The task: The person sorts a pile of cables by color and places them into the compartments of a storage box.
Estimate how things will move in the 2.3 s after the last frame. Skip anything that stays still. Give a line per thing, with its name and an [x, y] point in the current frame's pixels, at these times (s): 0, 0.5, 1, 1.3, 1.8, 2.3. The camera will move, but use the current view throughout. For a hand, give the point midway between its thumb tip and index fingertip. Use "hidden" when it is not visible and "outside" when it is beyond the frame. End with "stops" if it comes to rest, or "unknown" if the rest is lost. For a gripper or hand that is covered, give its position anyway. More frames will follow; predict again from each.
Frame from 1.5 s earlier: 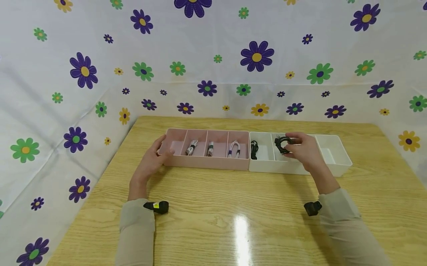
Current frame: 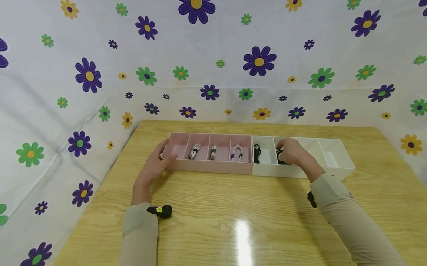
right hand: [269, 151] [268, 152] [267, 149] [263, 139] [263, 139] [267, 136]

